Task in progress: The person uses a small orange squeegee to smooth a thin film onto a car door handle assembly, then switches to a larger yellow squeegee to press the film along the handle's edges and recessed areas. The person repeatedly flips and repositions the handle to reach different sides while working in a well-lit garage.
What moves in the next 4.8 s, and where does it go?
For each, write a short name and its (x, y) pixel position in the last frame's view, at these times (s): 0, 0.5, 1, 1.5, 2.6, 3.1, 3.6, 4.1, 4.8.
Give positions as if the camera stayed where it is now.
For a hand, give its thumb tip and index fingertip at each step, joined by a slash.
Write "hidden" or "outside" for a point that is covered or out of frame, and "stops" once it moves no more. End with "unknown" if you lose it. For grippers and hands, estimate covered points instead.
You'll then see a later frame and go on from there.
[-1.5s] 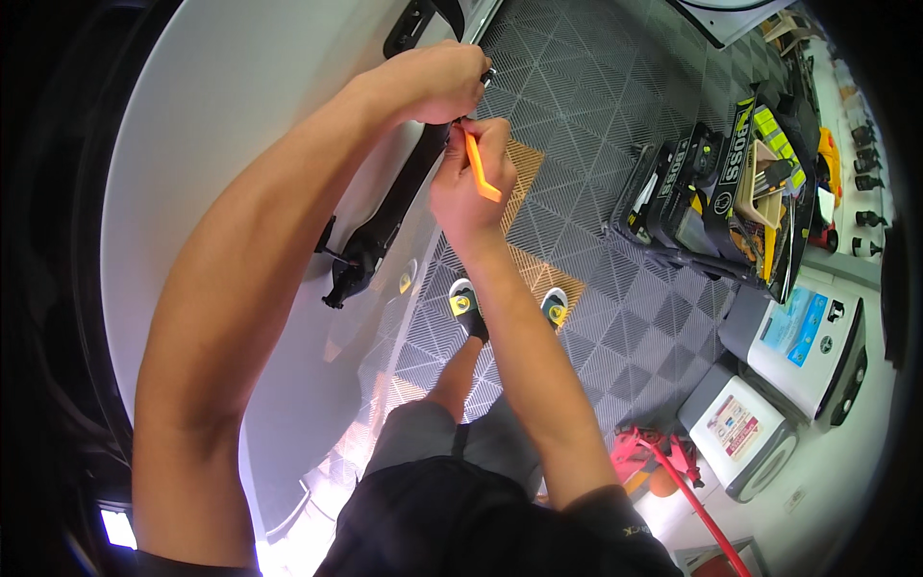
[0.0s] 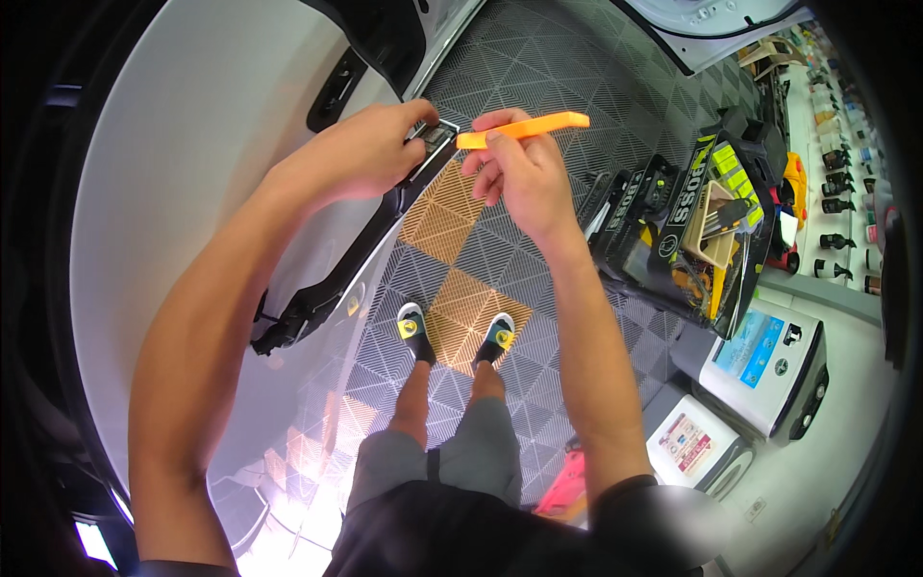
small orange squeegee: (522, 128) (499, 109) (460, 105) (498, 117) (474, 150) (467, 141) (433, 135) (450, 136) (433, 148)
black car door handle assembly: (363, 245) (362, 247) (349, 247) (351, 246) (343, 249) (338, 252) (336, 251) (325, 256) (330, 248)
left hand: (416, 145)/(425, 125) (408, 159)/(411, 147) (395, 156)/(388, 155) (399, 153)/(401, 149) (408, 152)/(389, 156) (406, 158)/(390, 156) (399, 158)/(397, 156) (396, 150)/(407, 116) (382, 155)/(385, 129)
right hand: (483, 132)/(479, 134) (469, 133)/(472, 137) (442, 134)/(444, 135) (464, 130)/(461, 121) (454, 148)/(461, 169) (463, 140)/(465, 156) (443, 134)/(438, 132) (437, 130)/(437, 150) (425, 159)/(426, 173)

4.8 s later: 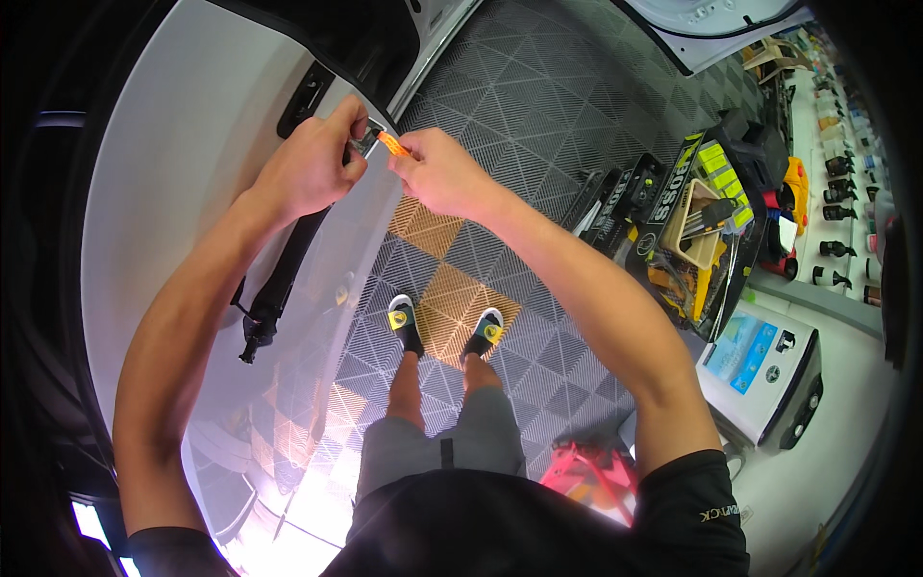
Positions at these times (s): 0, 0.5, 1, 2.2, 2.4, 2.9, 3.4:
small orange squeegee: (397, 149) (386, 146) (391, 149) (376, 144) (378, 137) (414, 157) (396, 194)
black car door handle assembly: (298, 242) (298, 244) (297, 245) (309, 232) (320, 219) (323, 214) (325, 228)
left hand: (347, 157)/(348, 133) (348, 163)/(348, 140) (349, 158)/(348, 137) (326, 157)/(329, 141) (323, 154)/(338, 128) (329, 149)/(356, 95) (353, 141)/(372, 116)
right hand: (388, 159)/(390, 172) (389, 164)/(384, 174) (393, 161)/(400, 175) (387, 193)/(392, 173) (387, 190)/(393, 171) (412, 170)/(406, 181) (373, 200)/(375, 185)

